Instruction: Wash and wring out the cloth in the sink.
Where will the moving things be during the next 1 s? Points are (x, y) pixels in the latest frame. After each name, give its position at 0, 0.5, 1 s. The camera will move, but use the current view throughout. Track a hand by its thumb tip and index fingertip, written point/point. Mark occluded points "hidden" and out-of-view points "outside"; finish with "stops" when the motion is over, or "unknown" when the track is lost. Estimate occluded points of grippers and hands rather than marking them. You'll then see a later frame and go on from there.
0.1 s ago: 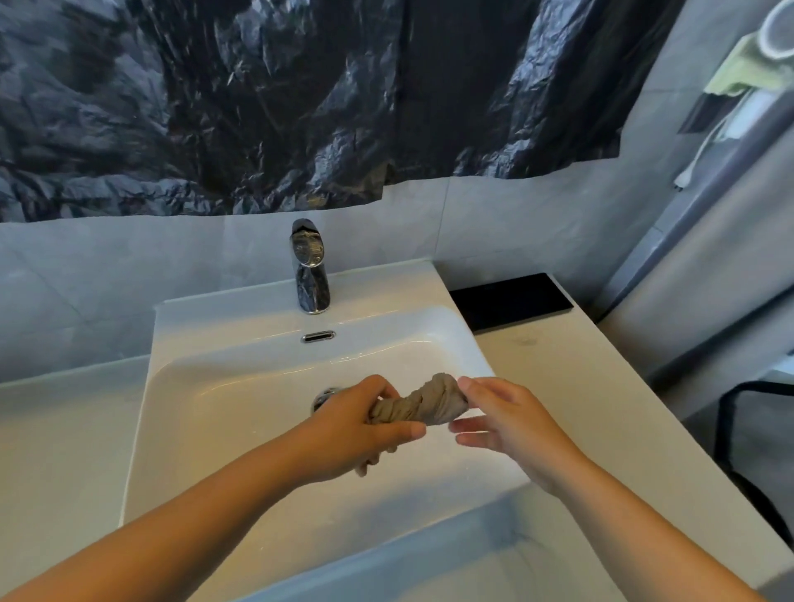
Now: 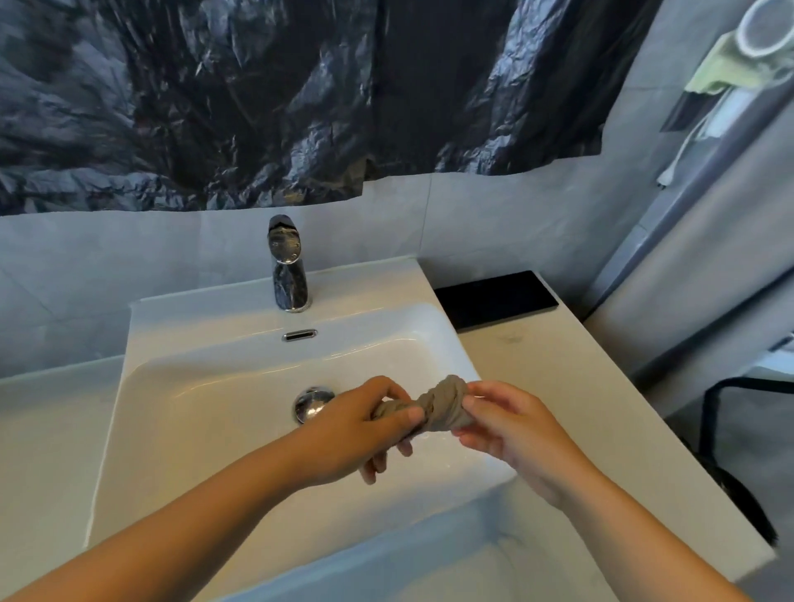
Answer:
gray-brown cloth: (429, 407) (575, 351) (572, 305)
left hand: (424, 409)/(414, 409) (566, 335)/(572, 327) (548, 284)/(542, 314)
right hand: (466, 397)/(453, 395) (607, 314)/(595, 336) (587, 302)/(587, 281)

